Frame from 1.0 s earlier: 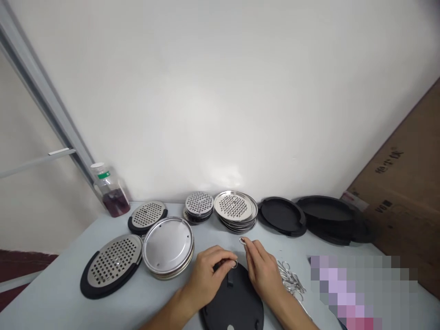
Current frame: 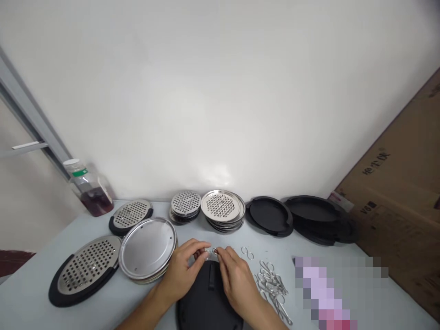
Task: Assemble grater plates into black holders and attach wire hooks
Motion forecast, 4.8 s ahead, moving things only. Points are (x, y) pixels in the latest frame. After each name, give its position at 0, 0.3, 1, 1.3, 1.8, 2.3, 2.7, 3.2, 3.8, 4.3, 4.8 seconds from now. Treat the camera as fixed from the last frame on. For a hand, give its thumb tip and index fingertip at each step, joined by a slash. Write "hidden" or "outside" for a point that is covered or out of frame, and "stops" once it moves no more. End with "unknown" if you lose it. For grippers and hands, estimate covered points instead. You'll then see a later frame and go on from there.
metal wire hook: (215, 251) (219, 253) (220, 256) (218, 256) (217, 259) (217, 261) (216, 265) (217, 266) (216, 269) (213, 268) (218, 278)
small metal ring: (208, 251) (214, 259) (213, 260) (210, 261) (211, 261) (212, 262) (211, 262) (214, 264) (213, 267) (210, 263) (211, 279)
left hand: (207, 253)/(212, 250) (211, 260)/(218, 258) (213, 260)/(216, 256) (211, 257)/(213, 256) (211, 258)/(211, 262) (213, 262)/(213, 265) (212, 263)/(215, 260) (213, 261)/(216, 259) (211, 265)/(216, 269) (208, 260)/(213, 259) (205, 281)/(211, 285)
right hand: (223, 260)/(212, 254) (224, 260)/(216, 256) (225, 260)/(217, 257) (224, 261)/(216, 259) (222, 263)/(215, 265) (222, 263)/(217, 272) (221, 264)/(217, 277) (220, 267)/(215, 279) (219, 269)/(213, 282) (218, 271)/(214, 279) (222, 279)/(220, 284)

